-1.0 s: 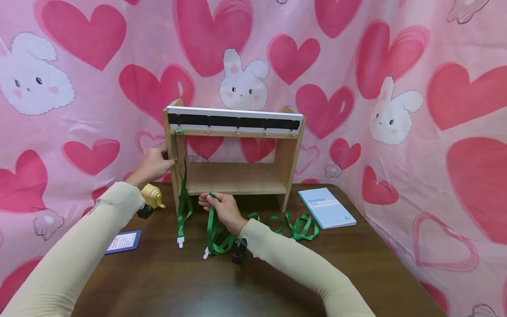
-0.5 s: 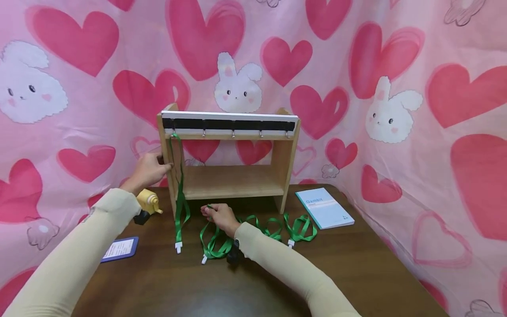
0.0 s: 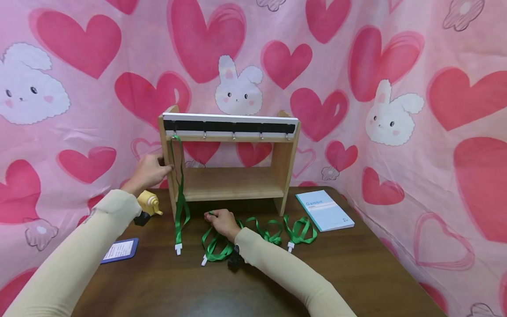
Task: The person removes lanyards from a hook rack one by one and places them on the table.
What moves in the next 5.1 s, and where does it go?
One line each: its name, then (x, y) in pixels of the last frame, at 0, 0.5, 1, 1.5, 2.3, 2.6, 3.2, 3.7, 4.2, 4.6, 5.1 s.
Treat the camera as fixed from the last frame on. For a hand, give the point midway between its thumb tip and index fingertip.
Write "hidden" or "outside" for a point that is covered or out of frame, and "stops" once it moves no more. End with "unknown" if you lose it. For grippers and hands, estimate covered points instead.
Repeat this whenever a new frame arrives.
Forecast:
right hand: (204, 217) (202, 217) (208, 186) (184, 147) (170, 142) (166, 139) (162, 139) (171, 140) (171, 141) (170, 142) (162, 146)

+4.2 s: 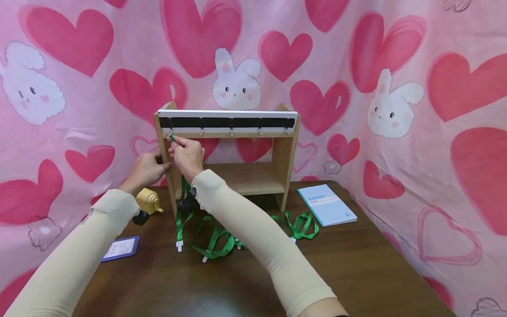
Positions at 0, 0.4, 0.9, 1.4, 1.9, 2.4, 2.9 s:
green lanyard with white clip: (183, 191) (182, 191) (177, 193) (171, 208) (177, 234) (181, 241) (179, 244)
right hand: (167, 138) (166, 140) (157, 144) (151, 177) (163, 205) (176, 210) (180, 213)

